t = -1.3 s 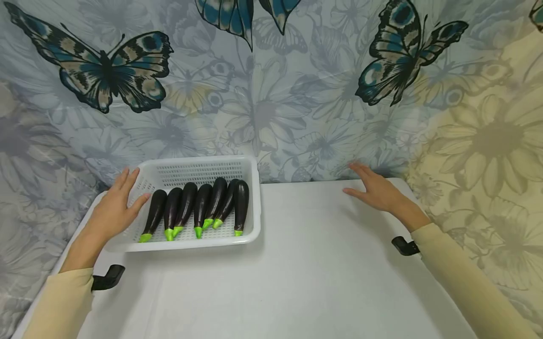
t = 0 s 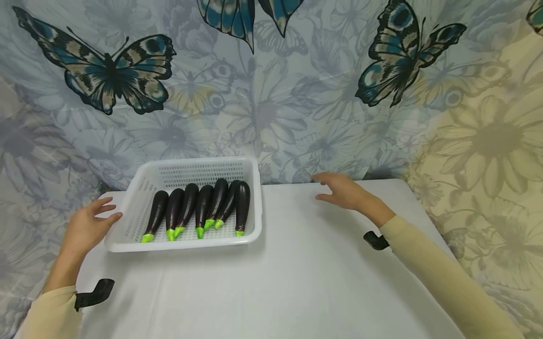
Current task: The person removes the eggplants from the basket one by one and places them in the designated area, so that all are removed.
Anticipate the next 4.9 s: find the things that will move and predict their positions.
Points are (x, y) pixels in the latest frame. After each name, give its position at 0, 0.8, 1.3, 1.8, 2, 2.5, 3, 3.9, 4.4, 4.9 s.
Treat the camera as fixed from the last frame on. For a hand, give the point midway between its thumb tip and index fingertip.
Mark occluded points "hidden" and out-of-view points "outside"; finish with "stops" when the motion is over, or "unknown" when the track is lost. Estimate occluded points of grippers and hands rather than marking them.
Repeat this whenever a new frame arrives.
dark purple eggplant: (242, 207) (242, 207) (242, 207) (242, 207) (242, 207) (241, 208) (238, 207) (232, 206) (231, 202) (235, 189)
right hand: (322, 188) (285, 172) (257, 175) (240, 184) (237, 185) (237, 191) (238, 189) (235, 190) (236, 184) (245, 166)

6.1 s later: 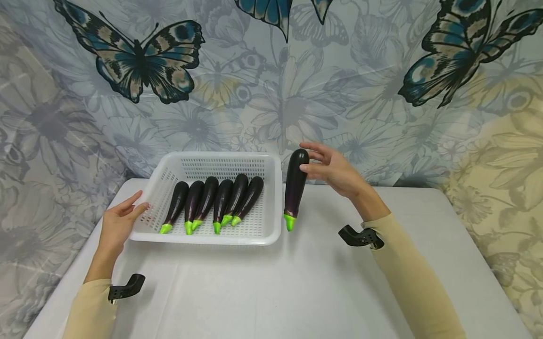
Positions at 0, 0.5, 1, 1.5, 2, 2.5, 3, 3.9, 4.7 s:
dark purple eggplant: (295, 187) (305, 195) (306, 205) (304, 211) (302, 210) (299, 211) stops
right hand: (309, 156) (316, 169) (314, 183) (310, 190) (309, 189) (309, 189) (307, 190) (304, 190) (302, 190)

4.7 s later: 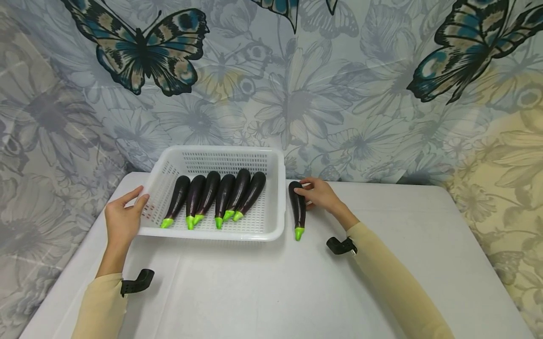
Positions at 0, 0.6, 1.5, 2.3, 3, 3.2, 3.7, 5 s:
right hand: (305, 187) (306, 185) (308, 168) (287, 161) (262, 167) (259, 172) (260, 182) (250, 172)

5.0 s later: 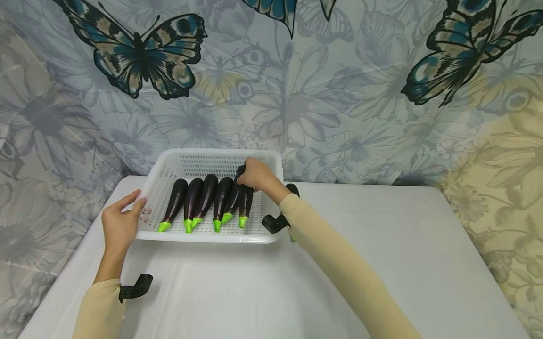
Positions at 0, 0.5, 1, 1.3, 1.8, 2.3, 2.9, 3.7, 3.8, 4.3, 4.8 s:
dark purple eggplant: (245, 197) (244, 190) (245, 187) (253, 183) (272, 168) (286, 173) (309, 182) (312, 205) (311, 205) (309, 209) (307, 209)
right hand: (247, 174) (242, 165) (243, 158) (251, 154) (278, 141) (295, 149) (319, 160) (320, 185) (319, 186) (317, 189) (314, 189)

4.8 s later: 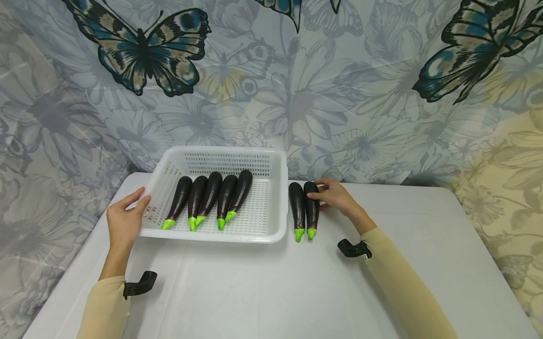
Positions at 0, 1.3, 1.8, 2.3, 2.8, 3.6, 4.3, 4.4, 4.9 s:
right hand: (320, 188) (322, 169) (311, 157) (282, 157) (265, 158) (254, 168) (251, 179) (251, 180) (247, 167)

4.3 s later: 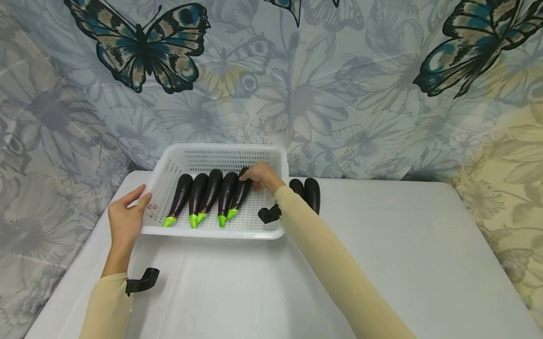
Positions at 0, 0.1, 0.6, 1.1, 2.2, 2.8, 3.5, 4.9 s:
dark purple eggplant: (242, 191) (242, 192) (239, 185) (245, 173) (285, 172) (302, 181) (325, 192) (326, 205)
right hand: (252, 177) (252, 177) (247, 164) (252, 149) (294, 148) (311, 158) (336, 169) (337, 185)

